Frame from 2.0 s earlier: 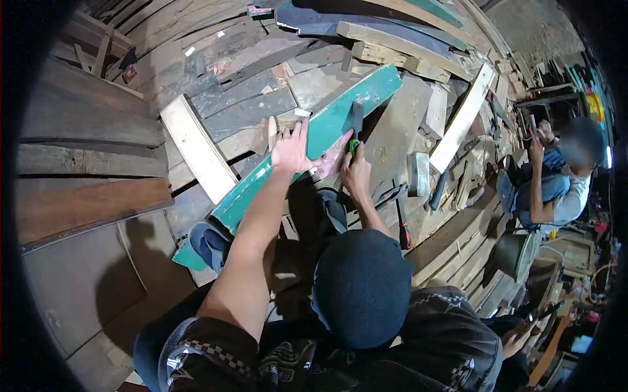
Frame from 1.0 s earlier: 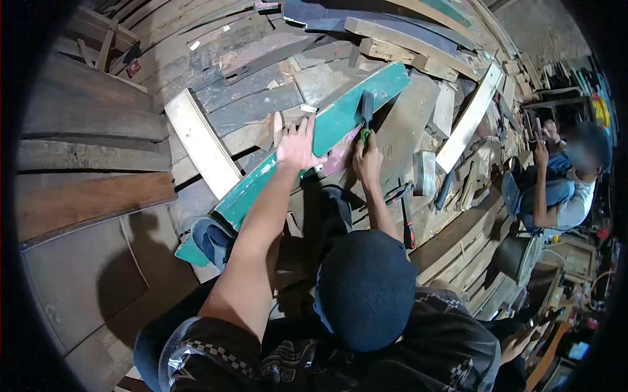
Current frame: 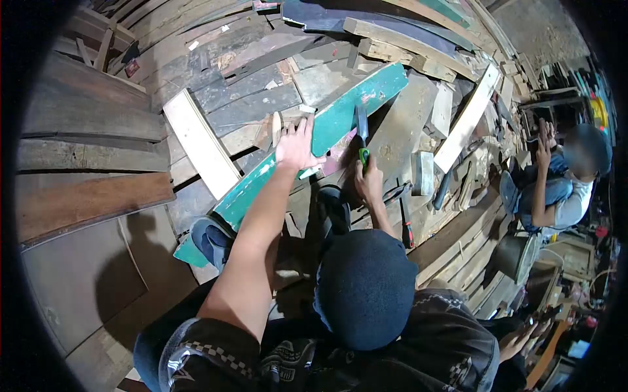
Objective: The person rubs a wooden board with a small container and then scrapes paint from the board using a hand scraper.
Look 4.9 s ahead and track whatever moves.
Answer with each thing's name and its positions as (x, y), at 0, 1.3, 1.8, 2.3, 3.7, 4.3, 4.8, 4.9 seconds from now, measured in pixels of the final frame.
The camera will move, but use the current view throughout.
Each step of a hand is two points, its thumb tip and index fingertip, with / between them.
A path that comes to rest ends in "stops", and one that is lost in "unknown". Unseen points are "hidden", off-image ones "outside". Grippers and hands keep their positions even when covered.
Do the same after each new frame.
scraper with green and black handle: (363, 140) (367, 126) (362, 126) (364, 116) (367, 114) (379, 102) (373, 109) (373, 110)
right hand: (359, 161)/(369, 156) (362, 141)/(367, 153) (357, 152)/(366, 132) (357, 134)/(368, 115) (352, 136)/(369, 118) (366, 117)/(382, 102) (359, 130)/(375, 113) (356, 136)/(374, 117)

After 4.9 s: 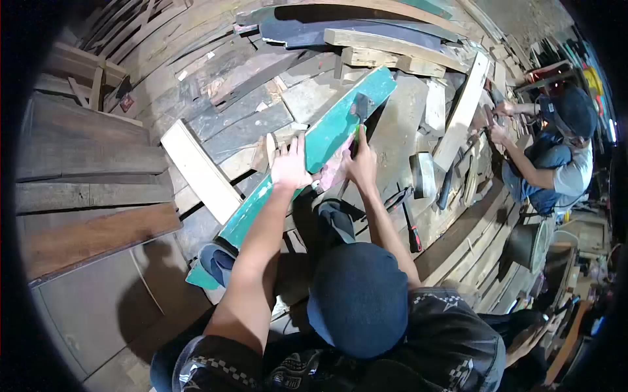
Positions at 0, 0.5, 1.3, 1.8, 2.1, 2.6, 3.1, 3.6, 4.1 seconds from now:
scraper with green and black handle: (360, 121) (353, 119) (353, 116) (355, 109) (356, 106) (367, 95) (363, 101) (371, 94) (368, 102)
right hand: (347, 150)/(363, 128) (339, 144)/(350, 127) (332, 138)/(347, 123) (343, 126)/(355, 111) (345, 125)/(357, 108) (353, 106)/(361, 99) (349, 118)/(357, 109) (356, 106)/(364, 99) (350, 120)/(359, 112)

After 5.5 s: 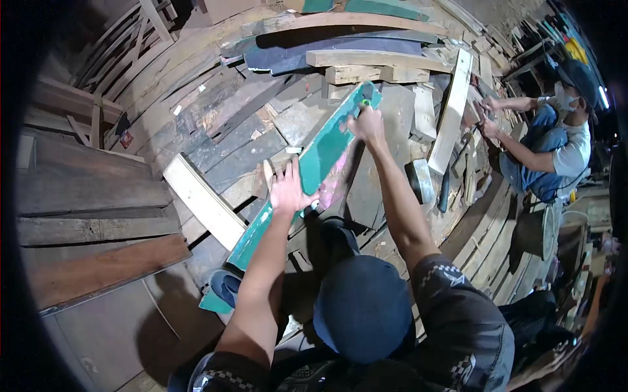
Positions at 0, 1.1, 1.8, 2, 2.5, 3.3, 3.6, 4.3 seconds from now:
scraper with green and black handle: (365, 102) (373, 110) (370, 124) (368, 129) (376, 119) (373, 117) (371, 120) (378, 112)
right hand: (352, 120)/(358, 112) (360, 124)/(368, 113) (358, 143)/(364, 136) (353, 147)/(359, 138) (363, 134)/(368, 130) (360, 132)/(367, 122) (358, 138)/(366, 127) (362, 128)/(369, 122)

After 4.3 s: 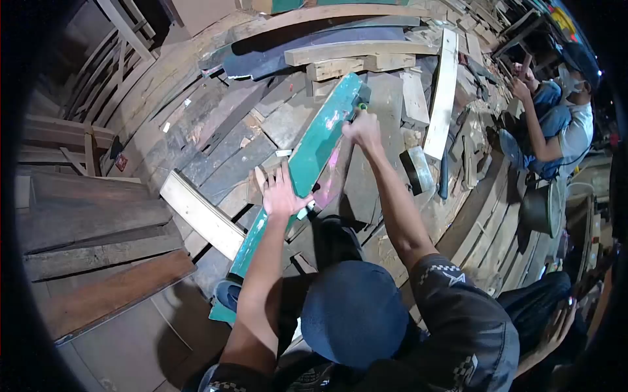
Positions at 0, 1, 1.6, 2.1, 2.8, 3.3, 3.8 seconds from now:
scraper with green and black handle: (362, 105) (356, 117) (363, 110) (358, 116) (362, 106) (360, 111) (366, 106)
right hand: (348, 123)/(354, 116) (340, 139)/(348, 131) (350, 129)/(357, 121) (346, 137)/(352, 129) (347, 126)/(355, 117) (347, 132)/(356, 125) (351, 125)/(358, 115)

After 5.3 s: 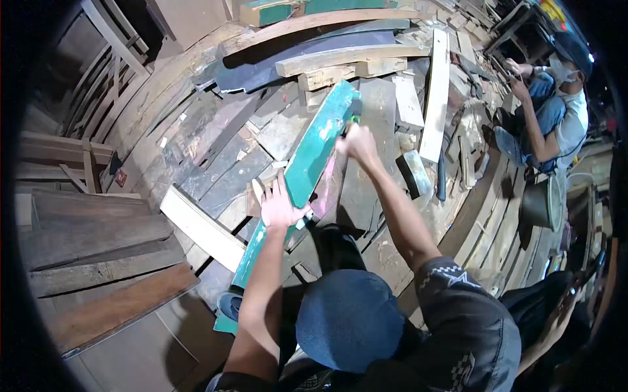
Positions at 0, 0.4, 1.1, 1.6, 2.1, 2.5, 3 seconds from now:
right hand: (341, 138)/(347, 129) (336, 140)/(343, 128) (340, 129)/(347, 116) (329, 140)/(336, 128) (342, 129)/(348, 116) (331, 134)/(339, 122) (337, 129)/(342, 114)

